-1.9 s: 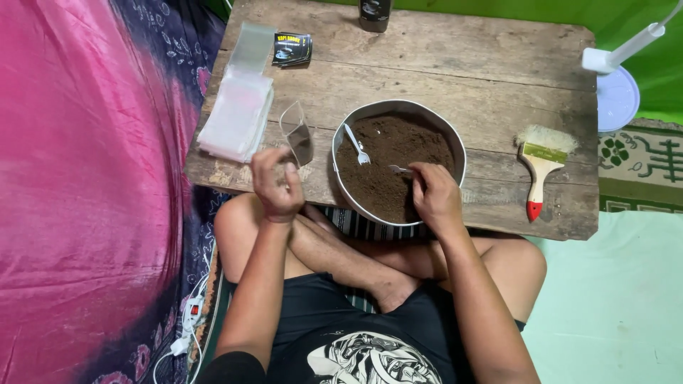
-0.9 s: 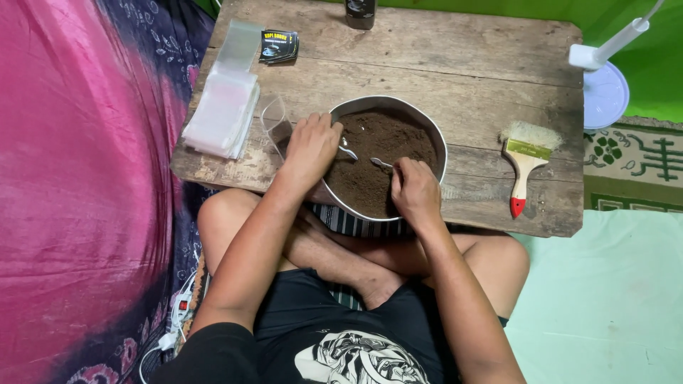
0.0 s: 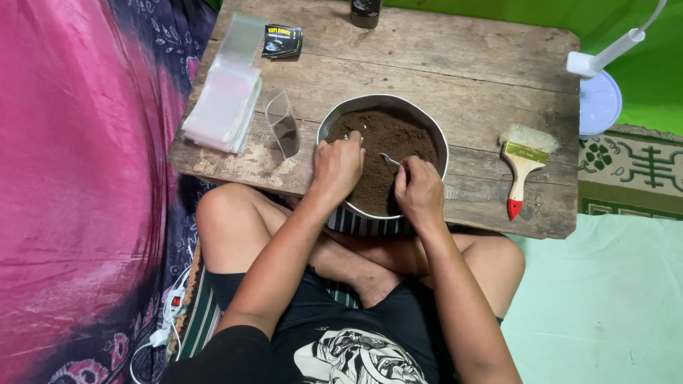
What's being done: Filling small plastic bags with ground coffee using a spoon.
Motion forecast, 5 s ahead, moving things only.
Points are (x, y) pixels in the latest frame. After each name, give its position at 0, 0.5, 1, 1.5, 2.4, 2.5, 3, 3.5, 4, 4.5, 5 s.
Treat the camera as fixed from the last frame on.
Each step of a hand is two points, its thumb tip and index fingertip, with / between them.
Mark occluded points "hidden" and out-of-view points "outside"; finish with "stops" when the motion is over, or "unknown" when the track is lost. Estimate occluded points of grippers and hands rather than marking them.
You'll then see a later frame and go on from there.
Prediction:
white plastic fork: (353, 139) (368, 169) (374, 159) (337, 131) (311, 125) (313, 125) (328, 137) (333, 138) stops
small metal spoon: (392, 160) (393, 157) (395, 158) (399, 145) (371, 153) (386, 137) (366, 172) (360, 166) (376, 172) (412, 157) (402, 133)
round metal pan of ground coffee: (382, 156) (382, 156) (382, 156) (377, 154) (347, 145) (348, 146) (361, 152) (366, 154) stops
left hand: (361, 152)/(356, 149) (373, 166)/(365, 165) (380, 159)/(371, 155) (342, 132)/(339, 129) (315, 124)/(319, 122) (317, 124)/(319, 123) (333, 135)/(334, 134) (337, 140)/(338, 137) stops
right hand: (402, 170)/(402, 168) (404, 168)/(404, 166) (405, 168)/(406, 166) (409, 154)/(414, 151) (384, 149)/(387, 152) (401, 139)/(400, 139) (378, 176)/(378, 176) (376, 171)/(372, 168) (389, 172)/(392, 176) (421, 163)/(420, 164) (401, 140)/(410, 144)

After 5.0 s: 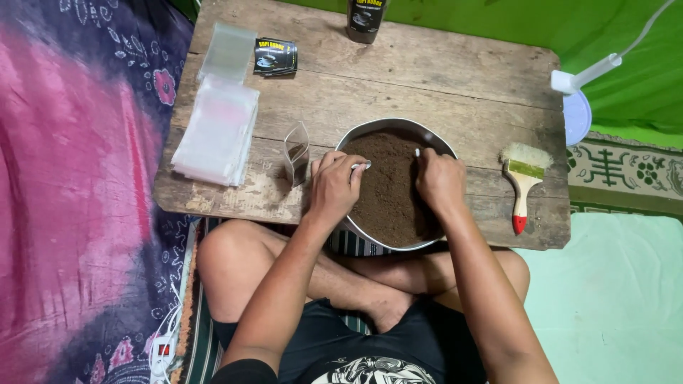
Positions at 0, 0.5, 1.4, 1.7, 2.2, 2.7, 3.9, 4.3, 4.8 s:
white plastic fork: (361, 165) (358, 166) (368, 208) (382, 199) (379, 206) (383, 237) (360, 172) (351, 174) (351, 174)
small metal spoon: (417, 154) (383, 146) (430, 223) (414, 212) (406, 216) (403, 244) (417, 190) (384, 197) (396, 196)
left hand: (361, 167)/(364, 164) (363, 165)/(364, 161) (371, 209)/(360, 211) (386, 206)/(380, 204) (384, 215)/(376, 215) (384, 245)/(381, 244) (364, 175)/(360, 171) (354, 175)/(350, 171) (355, 174)/(351, 171)
right hand: (418, 161)/(425, 164) (393, 153)/(395, 152) (440, 229)/(444, 229) (412, 217)/(422, 218) (409, 223)/(406, 220) (413, 244)/(413, 243) (421, 192)/(433, 200) (392, 190)/(396, 192) (409, 185)/(413, 190)

